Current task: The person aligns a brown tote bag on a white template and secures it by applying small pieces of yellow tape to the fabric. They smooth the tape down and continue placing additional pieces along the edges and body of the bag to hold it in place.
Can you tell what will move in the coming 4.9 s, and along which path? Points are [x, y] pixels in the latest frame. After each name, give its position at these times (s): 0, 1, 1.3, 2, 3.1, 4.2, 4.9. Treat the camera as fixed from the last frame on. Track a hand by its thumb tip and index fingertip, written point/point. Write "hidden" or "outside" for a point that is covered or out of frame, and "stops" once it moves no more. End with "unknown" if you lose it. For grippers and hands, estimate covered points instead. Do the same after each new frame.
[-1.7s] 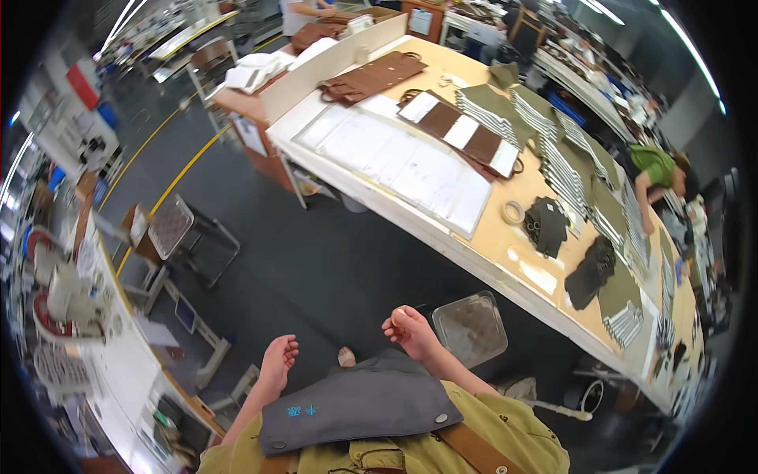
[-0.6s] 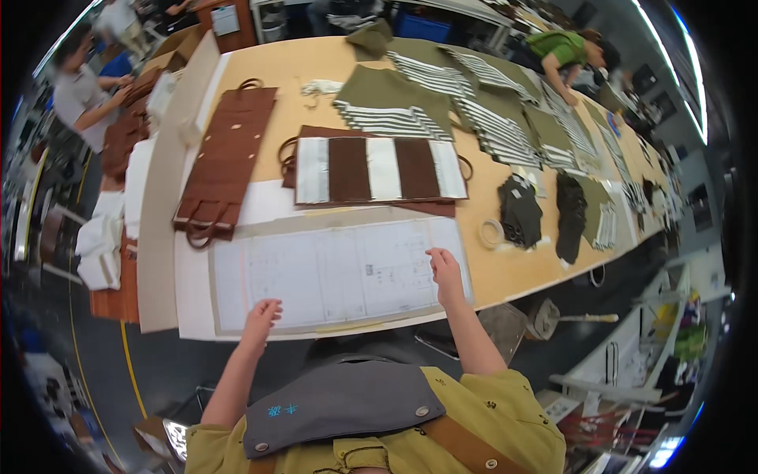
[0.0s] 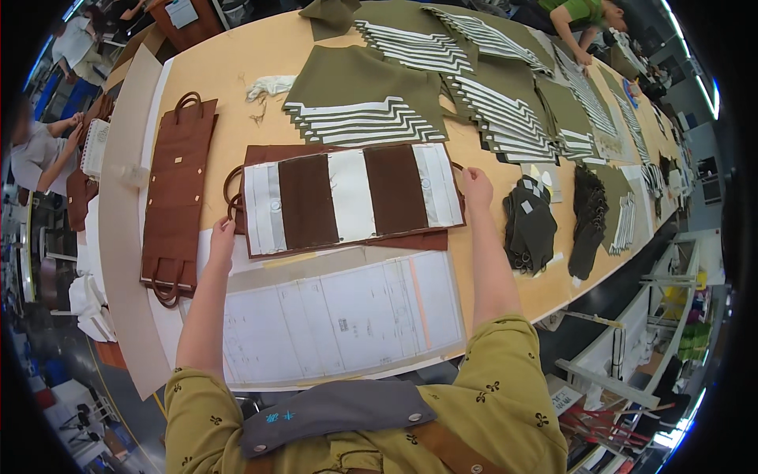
brown tote bag panel with handles: [351, 196] [345, 151] [333, 219] [265, 360] [304, 375] [314, 352] [299, 329]
left hand: [233, 221]/[230, 218] [176, 215]/[182, 213] [170, 257]/[177, 252] [163, 327]/[168, 321] [185, 348]/[183, 344] [218, 356]/[219, 347] [221, 347]/[219, 323]
right hand: [465, 171]/[470, 173] [500, 161]/[500, 160] [496, 194]/[494, 194] [465, 305]/[467, 302] [464, 280]/[462, 278] [455, 283]/[451, 280] [463, 298]/[465, 292]

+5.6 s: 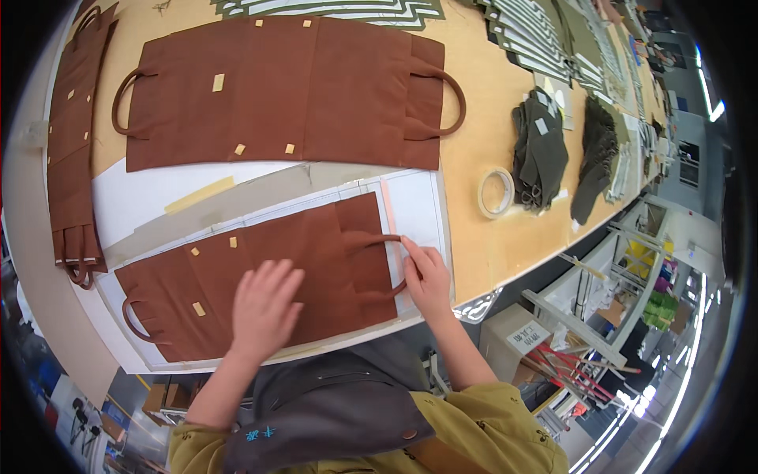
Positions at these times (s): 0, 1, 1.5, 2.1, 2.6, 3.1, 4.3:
brown tote bag panel with handles: [235, 289] [230, 294] [231, 295] [231, 292] [245, 296] [250, 301] [231, 292]
left hand: [288, 305]/[290, 271] [351, 275]/[354, 240] [351, 273]/[353, 236] [350, 271]/[352, 233] [263, 246]/[241, 214] [248, 246]/[223, 236] [313, 255]/[308, 219]

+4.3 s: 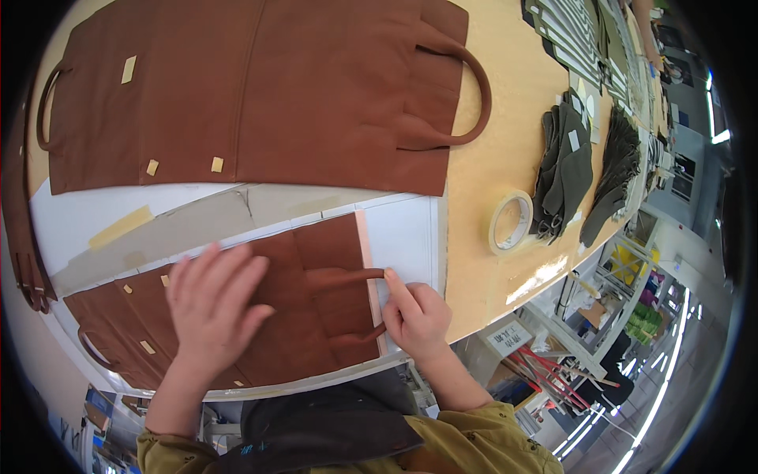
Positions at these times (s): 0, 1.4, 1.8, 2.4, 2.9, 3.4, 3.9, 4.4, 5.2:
small orange-yellow piece of tailor's chalk: hidden hidden [332, 325] [339, 315] [364, 283] [351, 228] [345, 226] [340, 224] [352, 229]
left hand: [262, 302]/[251, 259] [345, 356]/[344, 346] [311, 330]/[314, 318] [315, 323]/[323, 309] [303, 292]/[308, 273] [296, 262]/[312, 233] stops
right hand: [395, 297]/[385, 270] [360, 361]/[354, 266] [352, 345]/[344, 308] [348, 328]/[344, 311] [369, 293]/[373, 282] [351, 241]/[360, 219] [345, 236]/[356, 212] [338, 236]/[349, 215] [348, 241]/[364, 220]

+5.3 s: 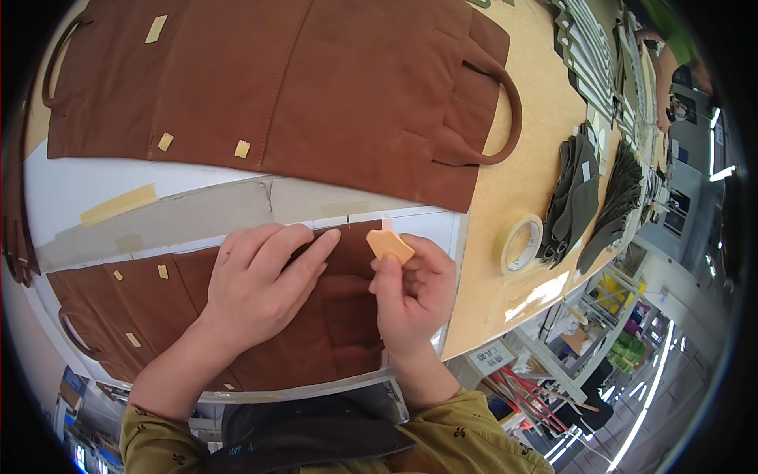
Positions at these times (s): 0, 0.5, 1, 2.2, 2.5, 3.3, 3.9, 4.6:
small orange-yellow piece of tailor's chalk: [390, 246] [428, 287] [445, 306] [441, 322] [437, 327] [377, 362] [403, 364] [372, 324]
left hand: [302, 266]/[333, 236] [299, 258]/[332, 233] [301, 247]/[329, 225] [306, 363]/[336, 354] [308, 365]/[338, 359] [325, 374]/[351, 360] [308, 378]/[310, 345] [300, 370]/[300, 340]
right hand: [382, 258]/[404, 237] [418, 301]/[445, 279] [441, 318]/[458, 297] [439, 330]/[452, 315] [429, 337]/[444, 321] [372, 366]/[384, 357] [396, 366]/[412, 356] [378, 328]/[381, 315]

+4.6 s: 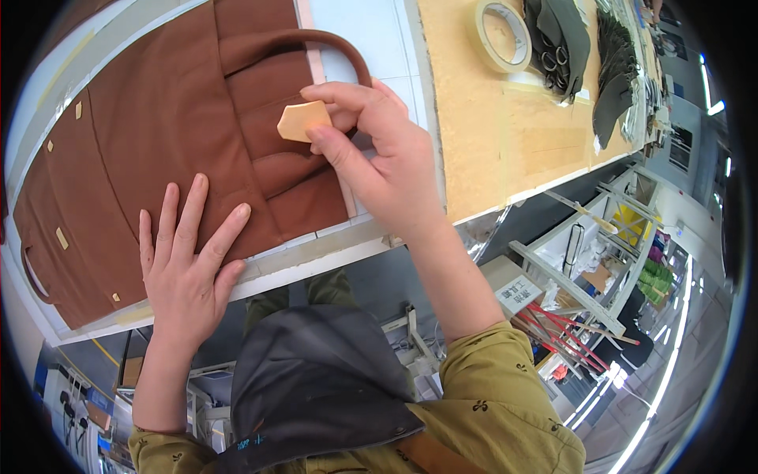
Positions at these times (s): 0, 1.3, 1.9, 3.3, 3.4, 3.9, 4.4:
small orange-yellow piece of tailor's chalk: [303, 121] [305, 119] [302, 122] [345, 237] [341, 240] [335, 236] [334, 237]
left hand: [237, 258]/[233, 209] [297, 264]/[318, 220] [308, 269]/[318, 218] [280, 235]/[314, 208] stops
right hand: [316, 132]/[311, 97] [313, 135]/[311, 98] [308, 137]/[305, 97] [339, 248]/[349, 223] [335, 250]/[347, 225] [331, 248]/[342, 222] [329, 246]/[339, 224]

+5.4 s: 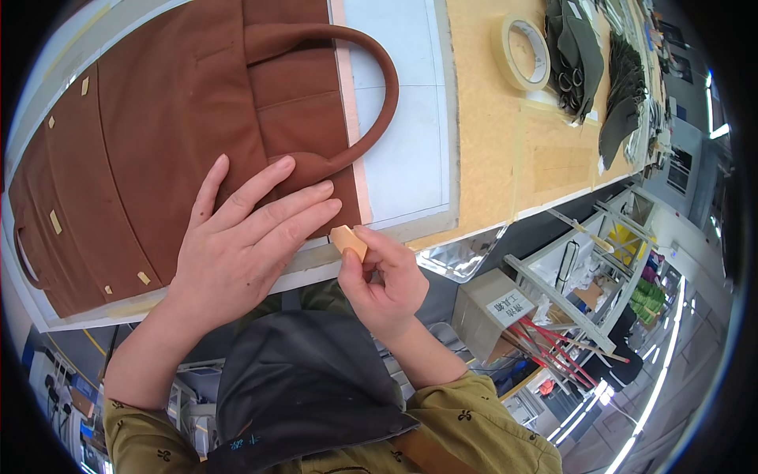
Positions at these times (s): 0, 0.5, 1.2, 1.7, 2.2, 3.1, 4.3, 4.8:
small orange-yellow piece of tailor's chalk: [347, 242] [343, 241] [356, 244] [363, 250] [415, 188] [127, 103] [111, 138] [48, 191]
right hand: [341, 252]/[356, 229] [337, 252]/[353, 229] [343, 255]/[361, 232] [358, 260]/[375, 235] [407, 205]/[427, 164] [124, 114]/[125, 99] [97, 141]/[120, 138] [49, 190]/[46, 188]

